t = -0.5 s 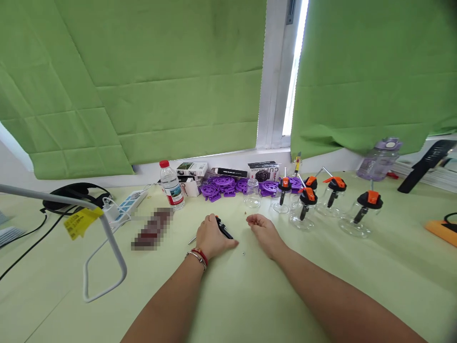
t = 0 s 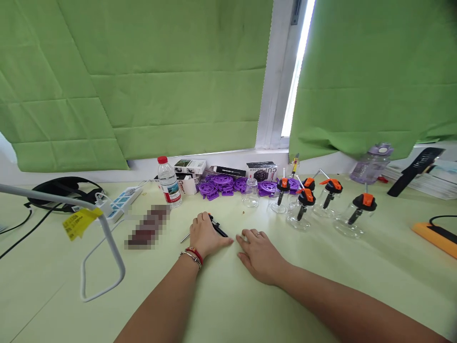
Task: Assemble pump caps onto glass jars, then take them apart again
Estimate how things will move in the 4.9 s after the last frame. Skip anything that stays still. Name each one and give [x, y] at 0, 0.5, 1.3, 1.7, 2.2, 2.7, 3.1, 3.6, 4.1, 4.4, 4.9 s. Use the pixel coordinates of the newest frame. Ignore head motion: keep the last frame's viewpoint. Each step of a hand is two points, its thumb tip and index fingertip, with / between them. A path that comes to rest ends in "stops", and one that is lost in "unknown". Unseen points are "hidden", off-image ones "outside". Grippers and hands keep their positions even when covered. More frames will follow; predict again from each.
black pump cap with metal spout: [214, 223] [212, 223] [200, 219] stops
black pump tube: [222, 232] [221, 231] [246, 228] [251, 231] [255, 225] [254, 224] [248, 222] [247, 221] [252, 222] stops
small metal spring: hidden hidden hidden [242, 234] [243, 232] [243, 231] [245, 236] [244, 233] [250, 225] [254, 221] [259, 215]
left hand: [231, 240]/[211, 218] [227, 235]/[208, 212] [211, 230]/[208, 218] [240, 240]/[243, 227] [240, 236]/[243, 237] [238, 235]/[242, 236] [236, 235]/[240, 232] stops
right hand: [240, 252]/[236, 239] [228, 230]/[227, 240] [253, 234]/[251, 236] [256, 230]/[253, 233] [261, 222]/[259, 228] [250, 228]/[249, 224] [248, 230]/[246, 231] [247, 231]/[244, 233] [251, 214]/[247, 213] [251, 214]/[249, 212] [256, 210]/[252, 208]

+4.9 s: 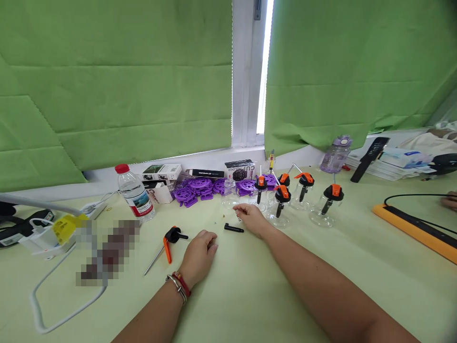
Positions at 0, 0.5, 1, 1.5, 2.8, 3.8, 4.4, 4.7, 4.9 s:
black pump cap with metal spout: [173, 234] [173, 234] [173, 234] [176, 232] [214, 240] [206, 235] [212, 253] [211, 258] [205, 276]
orange pump lever: [167, 250] [167, 250] [167, 250] hidden [201, 252] [195, 244] [201, 255] [200, 257] [197, 267]
left hand: [215, 245]/[218, 241] [215, 245]/[219, 241] [215, 245]/[218, 243] [187, 229]/[183, 222] [209, 250]/[212, 239] [205, 241]/[207, 230] [215, 262]/[220, 252] [213, 267]/[221, 259] [204, 285]/[215, 273]
right hand: [236, 213]/[232, 211] [235, 230]/[236, 224] [237, 229]/[237, 227] [236, 227]/[237, 225] [212, 250]/[210, 243] [214, 245]/[220, 238] [216, 241]/[218, 240] [213, 240]/[220, 244] [214, 230]/[221, 239]

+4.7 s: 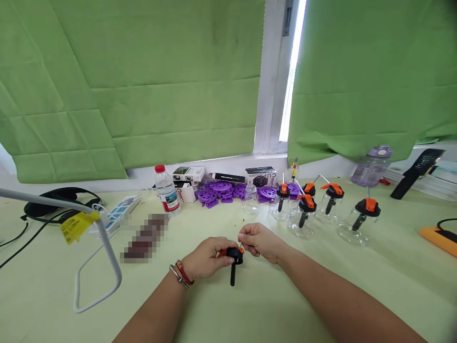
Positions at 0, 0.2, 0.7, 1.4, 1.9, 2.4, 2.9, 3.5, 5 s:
black pump cap with metal spout: [234, 255] [228, 270] [211, 226] [248, 215] [226, 230] [180, 254] [183, 246] [183, 241] [183, 241]
orange pump lever: [224, 252] [223, 260] [206, 245] [207, 236] [207, 235] [209, 229] stops
thin metal pin: [240, 244] [238, 247] [235, 240] [231, 232] stops
clear glass jar: [279, 208] [279, 208] [279, 208] [279, 208] [279, 208] [279, 208] [280, 206] [280, 204] [218, 277]
black pump cap with orange lever: [283, 191] [283, 191] [283, 191] [283, 191] [283, 191] [283, 191] [282, 190] [280, 188] [216, 232]
black pump tube: [280, 205] [280, 205] [280, 205] [280, 205] [280, 205] [280, 205] hidden hidden [216, 272]
left hand: [237, 263]/[243, 258] [230, 277]/[239, 269] [217, 230]/[217, 222] [214, 231]/[213, 227] [212, 229]/[209, 235] [193, 229]/[192, 231] [190, 226]/[186, 224] [194, 221]/[190, 216] [228, 256]/[225, 248]
right hand: [236, 239]/[243, 244] [237, 230]/[243, 239] [233, 239]/[231, 244] [251, 210]/[250, 213] [228, 236]/[228, 224] [185, 267]/[182, 251] [274, 204]/[272, 193] [277, 190]/[279, 187] [248, 217]/[253, 225]

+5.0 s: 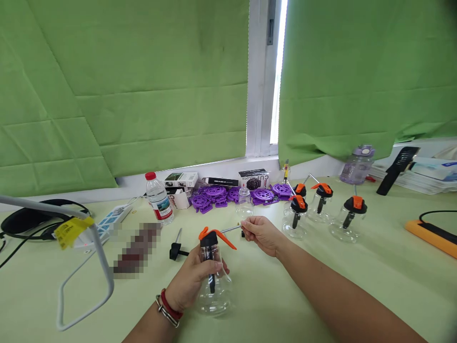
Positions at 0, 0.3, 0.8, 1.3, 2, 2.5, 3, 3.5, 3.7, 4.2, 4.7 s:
clear glass jar: [213, 286] [211, 284] [209, 282] [209, 282] [199, 272] [200, 276] [232, 278] [240, 272] [242, 269] [235, 266] [234, 267]
black pump cap with orange lever: [209, 239] [208, 239] [206, 237] [207, 238] [194, 234] [197, 235] [211, 243] [204, 258] [208, 263] [201, 260] [204, 262]
black pump tube: [212, 280] [210, 279] [208, 278] [208, 279] [202, 270] [205, 274] [230, 273] [232, 268] [237, 269] [231, 263] [233, 263]
left hand: [221, 264]/[218, 255] [220, 263]/[217, 256] [216, 260]/[214, 257] [216, 261]/[214, 256] [206, 249]/[207, 247] [208, 253]/[210, 251] [223, 259]/[226, 246] [212, 248]/[212, 255] [211, 245]/[211, 258] [200, 243]/[204, 253] [205, 241]/[209, 254]
right hand: [241, 222]/[246, 230] [242, 217]/[244, 229] [240, 223]/[243, 227] [239, 224]/[242, 229] [245, 227]/[241, 227] [239, 215]/[237, 223] [240, 309]/[230, 254] [249, 258]/[240, 254] [243, 283]/[237, 258] [250, 282]/[236, 257] [249, 279]/[234, 269]

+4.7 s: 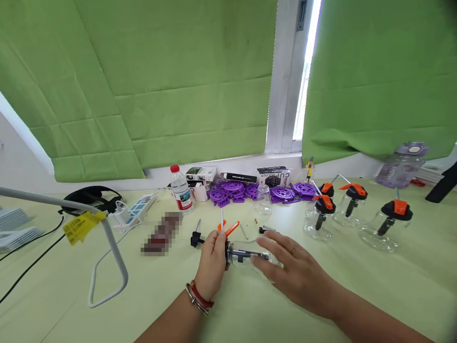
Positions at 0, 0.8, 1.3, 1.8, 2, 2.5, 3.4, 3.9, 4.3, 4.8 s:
clear glass jar: [256, 257] [264, 242] [288, 195] [285, 201] stops
black pump cap with orange lever: [226, 251] [217, 244] [221, 244] [223, 244] [224, 244] [238, 233] [242, 241] [245, 241] [242, 238] [240, 241]
black pump tube: [251, 255] [240, 243] [244, 243] [245, 240] [248, 241] [252, 249] [256, 266] [256, 269] [250, 261] [249, 260]
left hand: [226, 232]/[229, 244] [215, 226]/[218, 240] [219, 228]/[222, 239] [221, 229]/[223, 239] [224, 229]/[225, 239] [247, 250]/[234, 226] [261, 275]/[242, 233] [261, 278]/[245, 235] [254, 270]/[245, 235] [253, 267]/[243, 235]
right hand: [269, 271]/[255, 260] [283, 254]/[266, 234] [280, 202]/[294, 194] [275, 206]/[293, 198] [271, 214]/[284, 198] [256, 251]/[257, 267] [252, 262]/[254, 274] [248, 261]/[252, 275] [249, 261]/[249, 273] [254, 267]/[246, 249]

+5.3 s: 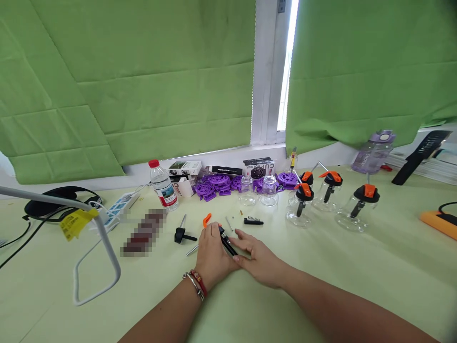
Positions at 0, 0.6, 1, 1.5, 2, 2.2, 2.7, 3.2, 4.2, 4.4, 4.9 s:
black pump cap with orange lever: [221, 232] [221, 232] [220, 231] [209, 223] [191, 218] [191, 221] [205, 224] [213, 234] [208, 233] stops
black pump tube: [231, 249] [231, 250] [231, 249] [224, 241] [209, 237] [213, 241] [224, 247] [253, 240] [253, 230] [252, 231] [247, 228]
small metal spring: hidden hidden hidden hidden hidden hidden hidden [226, 241] [244, 246] stops
left hand: [233, 256]/[223, 226] [236, 256]/[223, 226] [239, 256]/[223, 226] [234, 247]/[209, 215] [220, 242]/[190, 207] [222, 247]/[201, 210] [229, 254]/[217, 230] [223, 242]/[222, 235] [238, 248]/[243, 250] [236, 247]/[240, 238] [235, 245]/[240, 251]
right hand: [235, 260]/[228, 239] [236, 259]/[228, 240] [241, 255]/[232, 240] [244, 253]/[236, 249] [232, 262]/[229, 245] [231, 240]/[233, 228] [225, 243]/[226, 253] [254, 239]/[256, 249] [256, 231]/[257, 232] [259, 237]/[258, 231] [249, 245]/[244, 243]

